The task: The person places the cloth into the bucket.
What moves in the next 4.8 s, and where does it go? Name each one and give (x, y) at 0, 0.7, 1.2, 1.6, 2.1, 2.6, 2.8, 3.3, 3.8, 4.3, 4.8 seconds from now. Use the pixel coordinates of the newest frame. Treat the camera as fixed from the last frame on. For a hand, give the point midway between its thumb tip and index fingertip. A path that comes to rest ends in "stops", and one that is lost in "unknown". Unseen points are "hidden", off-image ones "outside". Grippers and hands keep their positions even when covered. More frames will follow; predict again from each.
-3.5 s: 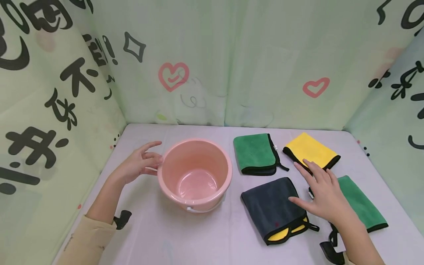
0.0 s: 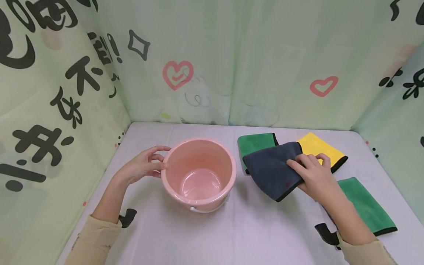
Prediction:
dark gray cloth with yellow underside: (275, 169) (237, 147) (204, 158) (195, 161) (193, 165) (191, 172) (191, 173) (191, 176) (192, 176) (197, 175) (197, 175)
right hand: (294, 171) (259, 147) (225, 152) (211, 162) (204, 168) (202, 175) (202, 176) (205, 180) (204, 180) (212, 157) (263, 147)

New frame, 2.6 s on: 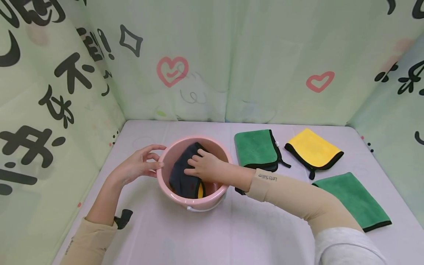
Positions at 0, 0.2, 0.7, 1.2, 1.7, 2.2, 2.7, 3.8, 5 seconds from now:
green cloth with black trim: (256, 149) (256, 149) (256, 149) (256, 149) (256, 149) (256, 149) (256, 149) (253, 149) (251, 138)
right hand: (199, 173) (199, 174) (202, 179) (201, 178) (208, 156) (260, 144) (269, 156) (264, 155) (267, 137)

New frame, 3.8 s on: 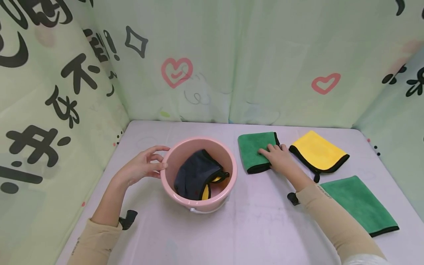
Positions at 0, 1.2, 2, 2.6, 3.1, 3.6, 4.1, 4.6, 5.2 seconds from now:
green cloth with black trim: (258, 151) (257, 139) (221, 137) (198, 162) (193, 167) (191, 171) (194, 172) (194, 173) (198, 172)
right hand: (268, 157) (271, 138) (240, 132) (215, 158) (208, 168) (202, 175) (206, 179) (209, 179) (219, 165)

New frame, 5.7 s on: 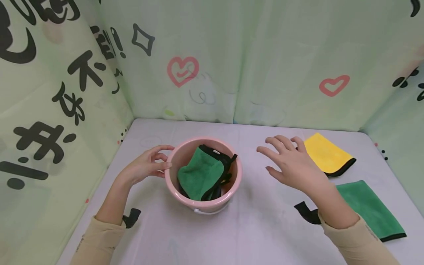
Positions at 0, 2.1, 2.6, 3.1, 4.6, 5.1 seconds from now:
green cloth with black trim: (370, 209) hidden hidden hidden (348, 194) (334, 170)

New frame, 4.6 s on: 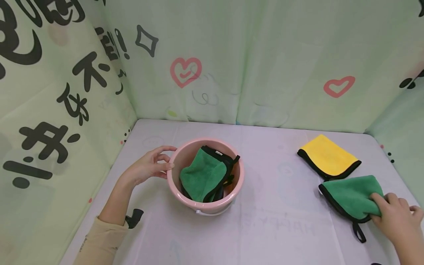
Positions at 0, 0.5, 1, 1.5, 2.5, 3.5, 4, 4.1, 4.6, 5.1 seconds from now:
green cloth with black trim: (353, 197) (339, 172) (303, 146) (261, 133) (200, 165) (199, 175) stops
right hand: (375, 206) (363, 181) (326, 152) (289, 133) (217, 161) (209, 173) (211, 176) (211, 176) (213, 174) (230, 157)

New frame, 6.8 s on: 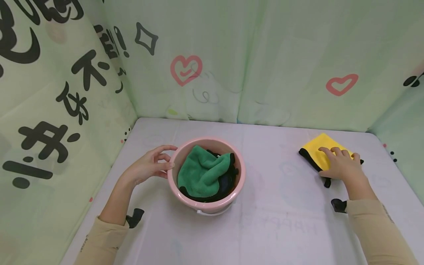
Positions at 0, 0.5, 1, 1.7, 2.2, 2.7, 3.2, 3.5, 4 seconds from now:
yellow cloth with black trim: (327, 151) (328, 152) (328, 151) (326, 149) (322, 142) (307, 125) (277, 121) (252, 127) (213, 153)
right hand: (321, 161) (322, 164) (325, 161) (328, 156) (333, 146) (320, 131) (293, 123) (268, 127) (229, 153)

